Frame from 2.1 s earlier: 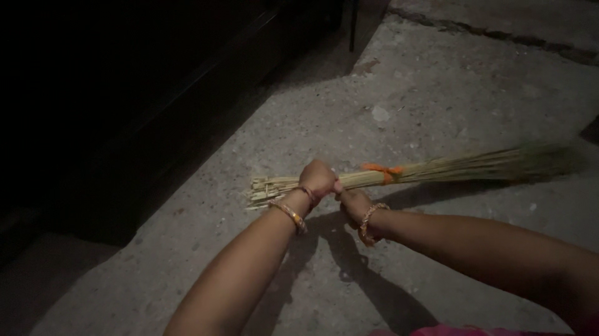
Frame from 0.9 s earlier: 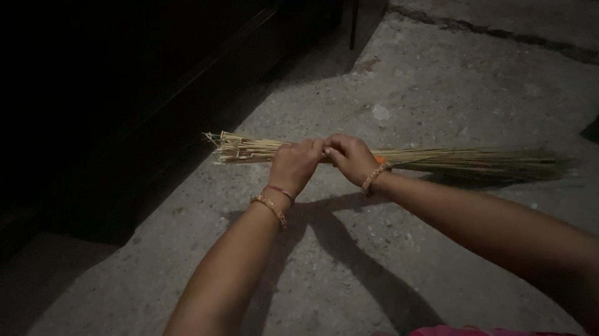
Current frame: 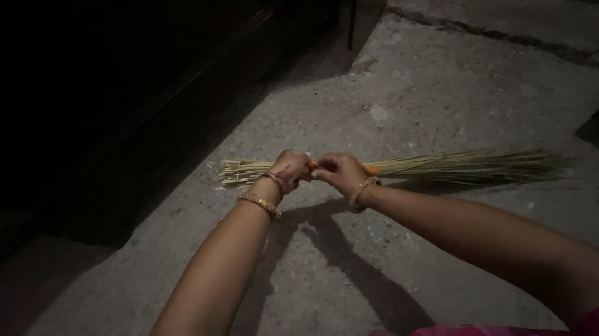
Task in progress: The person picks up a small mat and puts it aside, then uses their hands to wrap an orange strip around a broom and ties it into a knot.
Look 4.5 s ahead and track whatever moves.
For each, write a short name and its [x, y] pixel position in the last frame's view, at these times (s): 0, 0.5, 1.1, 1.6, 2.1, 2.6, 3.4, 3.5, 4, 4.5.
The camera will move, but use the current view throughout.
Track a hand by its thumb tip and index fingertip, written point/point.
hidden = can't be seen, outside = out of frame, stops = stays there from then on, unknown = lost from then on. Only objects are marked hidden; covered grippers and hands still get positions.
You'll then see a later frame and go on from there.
straw broom: [384, 170] [391, 166] [383, 151] [382, 156] [383, 151] [384, 157] [381, 162] [381, 159] [384, 160] [386, 162]
orange strip: [312, 167] [315, 161] [326, 137] [325, 131] [334, 137] [328, 126] [320, 130] [319, 130] [318, 137] [317, 143]
left hand: [310, 154]/[313, 165] [310, 153]/[313, 163] [320, 138]/[318, 144] [346, 157]/[335, 160] [362, 146]/[352, 156] [343, 159]/[335, 161] [316, 152]/[311, 151] [315, 151]/[308, 150] [322, 138]/[318, 152] [314, 155]/[308, 154]
right hand: [318, 173]/[318, 168] [325, 159]/[327, 164] [330, 104]/[329, 112] [331, 112]/[330, 119] [329, 100]/[336, 102] [332, 105]/[334, 115] [327, 124]/[326, 136] [328, 124]/[324, 132] [314, 154]/[313, 153] [315, 147]/[316, 144]

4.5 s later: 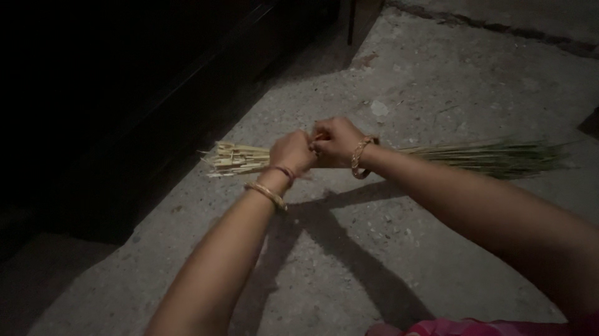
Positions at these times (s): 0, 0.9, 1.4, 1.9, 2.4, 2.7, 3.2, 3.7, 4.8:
straw broom: [386, 159] [382, 146] [381, 161] [379, 166] [377, 159] [381, 176] [345, 129] [401, 162] [349, 185]
orange strip: [316, 140] [306, 156] [301, 165] [302, 176] [298, 164] [301, 188] [301, 168] hidden [417, 185]
left hand: [313, 152]/[307, 151] [312, 129]/[313, 128] [306, 143]/[305, 155] [295, 150]/[291, 145] [290, 137]/[288, 127] [302, 167]/[298, 181] [298, 162]/[294, 169] [338, 168]/[337, 164] [332, 170]/[323, 153]
right hand: [314, 144]/[315, 141] [318, 124]/[316, 126] [309, 152]/[313, 147] [300, 171]/[309, 170] [302, 162]/[309, 172] [305, 170]/[312, 172] [328, 144]/[326, 154] [400, 194]/[413, 165] [369, 200]/[363, 175]

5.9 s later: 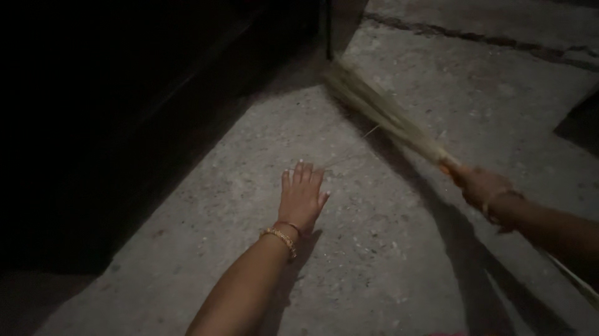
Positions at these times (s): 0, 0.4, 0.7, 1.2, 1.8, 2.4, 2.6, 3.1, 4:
straw broom: [440, 161] [461, 251] [478, 187] [515, 259] [470, 236] [428, 233] [431, 212] [467, 224] [523, 210]
orange strip: hidden hidden hidden hidden [574, 232] [530, 231] [517, 231] hidden hidden
left hand: [329, 194]/[321, 169] [357, 203]/[352, 176] [350, 205]/[345, 180] [366, 201]/[356, 174] [368, 192]/[365, 163] [352, 174]/[341, 144] [353, 179]/[342, 151] [356, 184]/[347, 157] [465, 100]/[468, 76]
right hand: [433, 191]/[438, 200] [483, 249]/[488, 255] [523, 210]/[487, 190] [547, 266]/[543, 251] [512, 234]/[487, 210] [456, 241]/[440, 225] [467, 236]/[433, 205] [485, 231]/[486, 229] [558, 226]/[524, 205]

